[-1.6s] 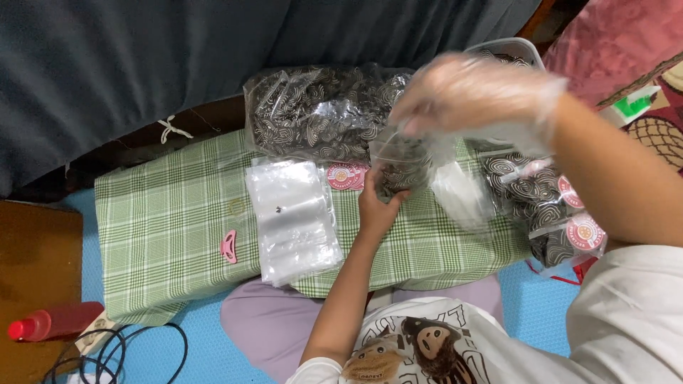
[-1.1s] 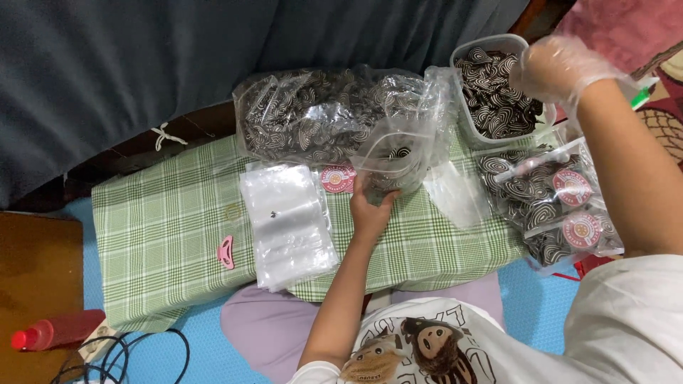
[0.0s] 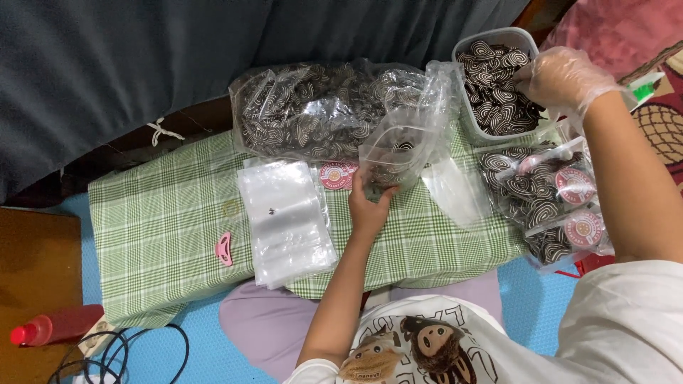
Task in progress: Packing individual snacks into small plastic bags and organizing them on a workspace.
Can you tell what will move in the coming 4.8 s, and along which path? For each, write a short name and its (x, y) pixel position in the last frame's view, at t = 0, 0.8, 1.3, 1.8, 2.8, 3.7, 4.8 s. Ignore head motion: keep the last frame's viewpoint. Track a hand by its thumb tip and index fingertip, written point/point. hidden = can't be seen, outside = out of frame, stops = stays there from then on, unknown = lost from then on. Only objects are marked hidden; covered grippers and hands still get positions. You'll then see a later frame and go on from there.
brown spiral snack piece: (519, 83) (435, 103) (439, 109) hidden hidden hidden hidden
right hand: (526, 84)/(516, 80) (461, 100)/(453, 86) (436, 104)/(425, 101) (504, 117)/(487, 106) (504, 104)/(508, 106) (496, 93)/(495, 77) (386, 145)/(390, 149)

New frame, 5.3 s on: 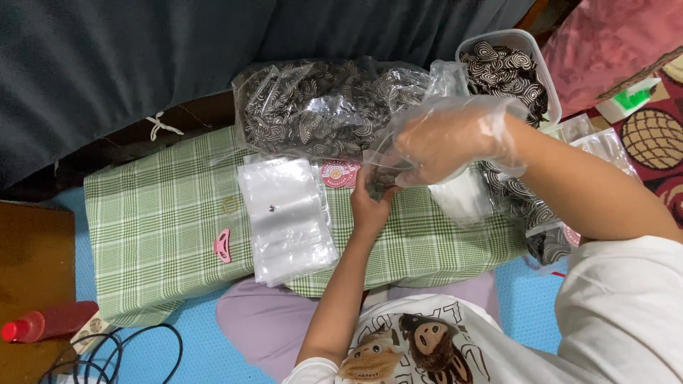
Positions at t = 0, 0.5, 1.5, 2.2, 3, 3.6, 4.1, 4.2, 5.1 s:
clear zip pouch of spiral snacks: (384, 166) (400, 158) (399, 159) (396, 160) (399, 159) (399, 157) (398, 157) (398, 157) (391, 165)
brown spiral snack piece: hidden hidden (493, 114) (416, 126) hidden hidden hidden hidden hidden
brown spiral snack piece: hidden hidden hidden hidden hidden hidden (538, 88) (542, 87) (396, 141)
right hand: (400, 182)/(399, 167) (498, 82)/(481, 79) (517, 111)/(489, 109) (439, 128)/(419, 114) (511, 72)/(487, 72) (532, 126)/(513, 108) (551, 94)/(536, 99) (559, 96)/(542, 91) (411, 130)/(411, 134)

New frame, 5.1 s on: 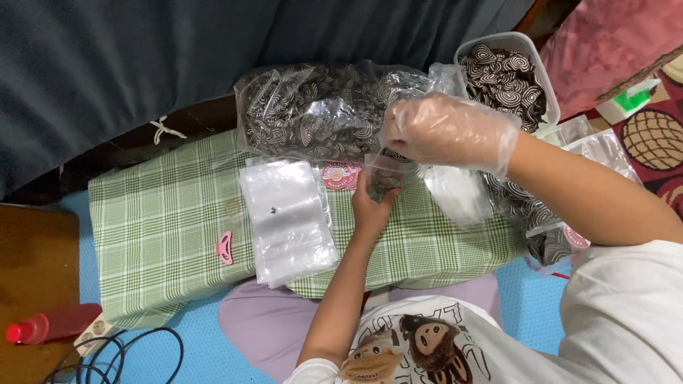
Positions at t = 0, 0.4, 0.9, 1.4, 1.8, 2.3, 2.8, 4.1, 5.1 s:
clear zip pouch of spiral snacks: (390, 166) (388, 169) (388, 169) (394, 174) (405, 196) (393, 210) (393, 225) (390, 240) (398, 235)
left hand: (402, 189)/(378, 165) (400, 189)/(377, 165) (402, 189)/(378, 164) (407, 196)/(380, 165) (407, 202)/(388, 167) (394, 200)/(383, 177) (378, 200)/(378, 194) (375, 205)/(348, 185) (381, 204)/(384, 188)
right hand: (408, 132)/(408, 135) (415, 122)/(420, 120) (402, 145)/(398, 147) (394, 157)/(385, 156) (397, 163)/(397, 177) (384, 170)/(398, 179) (380, 183)/(385, 185) (387, 233)/(387, 197) (424, 254)/(414, 231)

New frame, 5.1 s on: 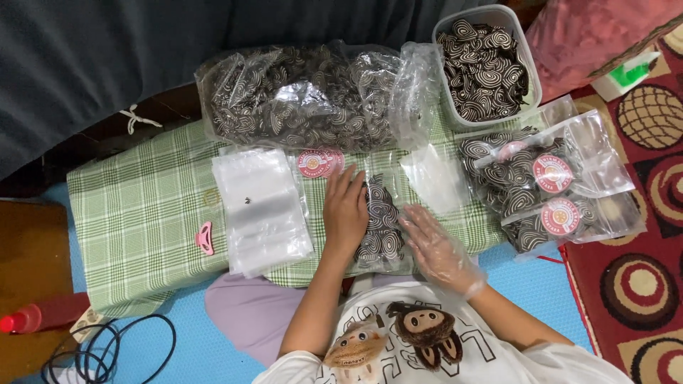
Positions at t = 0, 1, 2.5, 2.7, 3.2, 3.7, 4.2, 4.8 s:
small clear plastic sleeve: hidden (439, 177) (340, 172) (340, 171) (336, 171) (341, 165) (342, 169) (342, 176)
left hand: (364, 189)/(367, 172) (426, 172)/(421, 171) (336, 162)/(330, 149) (336, 162)/(330, 147) (327, 162)/(332, 146) (337, 158)/(331, 147) (345, 166)/(338, 163) (341, 166)/(335, 166)
right hand: (406, 239)/(397, 216) (443, 227)/(433, 224) (344, 167)/(336, 157) (341, 167)/(337, 160) (333, 166)/(335, 167) (337, 148)/(338, 147) (345, 154)/(334, 150) (344, 165)/(353, 161)

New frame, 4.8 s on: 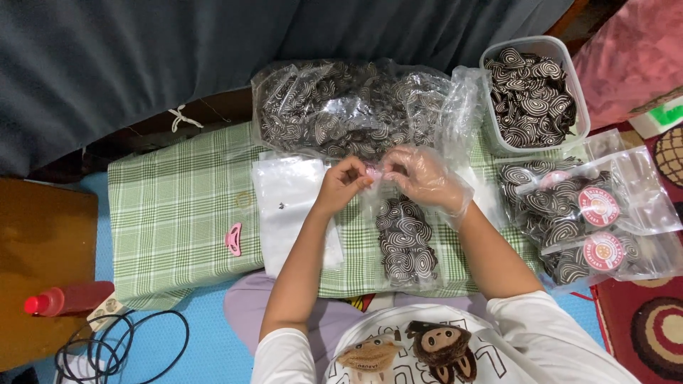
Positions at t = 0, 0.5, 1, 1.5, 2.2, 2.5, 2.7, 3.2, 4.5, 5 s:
small clear plastic sleeve: (375, 189) (378, 196) (396, 173) (405, 185) (407, 188) (390, 188) (389, 189) (388, 187) (391, 172) (388, 171)
round pink label: (359, 175) (359, 175) (359, 175) (359, 176) (352, 161) (365, 161) (372, 165) (373, 165) (374, 165) (378, 168)
left hand: (373, 179)/(366, 178) (372, 178)/(368, 181) (353, 162)/(356, 158) (350, 182)/(341, 168) (343, 158)/(337, 153) (355, 160)/(342, 152) (362, 165)/(347, 155) (366, 166)/(351, 158) (364, 163)/(363, 149) (367, 163)/(364, 165)
right hand: (379, 179)/(389, 175) (385, 186)/(391, 184) (402, 162)/(401, 160) (412, 165)/(412, 171) (412, 171)/(408, 177) (406, 178)/(403, 179) (401, 180)/(399, 178) (399, 183)/(398, 180) (407, 170)/(399, 157) (405, 165)/(400, 153)

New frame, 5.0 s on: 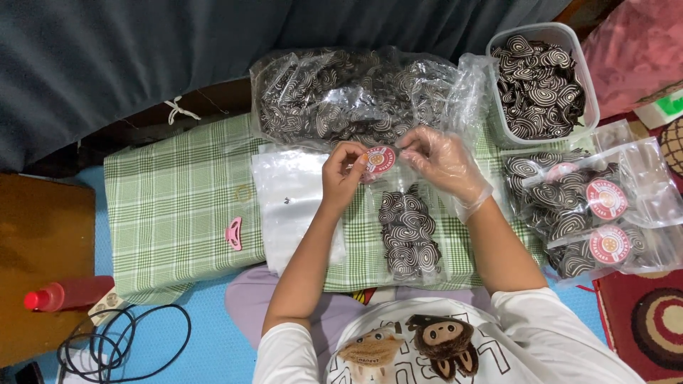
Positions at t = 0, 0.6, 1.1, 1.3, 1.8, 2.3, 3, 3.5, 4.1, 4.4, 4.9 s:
round pink label: (378, 160) (379, 158) (366, 150) (374, 155) (371, 149) (377, 151) (379, 154) (380, 154) (381, 154) (383, 157) (380, 160)
left hand: (367, 155)/(364, 157) (366, 158)/(362, 158) (354, 148)/(347, 147) (362, 152)/(351, 153) (360, 152)/(350, 152) (366, 155)/(357, 154) (368, 156)/(365, 149) (373, 163)/(365, 159) (370, 157)/(363, 149) (367, 156)/(365, 154) (367, 155)/(367, 148)
right hand: (406, 157)/(400, 145) (398, 152)/(398, 140) (400, 148)/(397, 138) (401, 147)/(400, 138) (404, 142)/(404, 135) (400, 142)/(400, 133) (402, 140)/(396, 133) (404, 140)/(397, 133) (402, 140)/(394, 135) (401, 140)/(393, 135) (398, 145)/(391, 140)

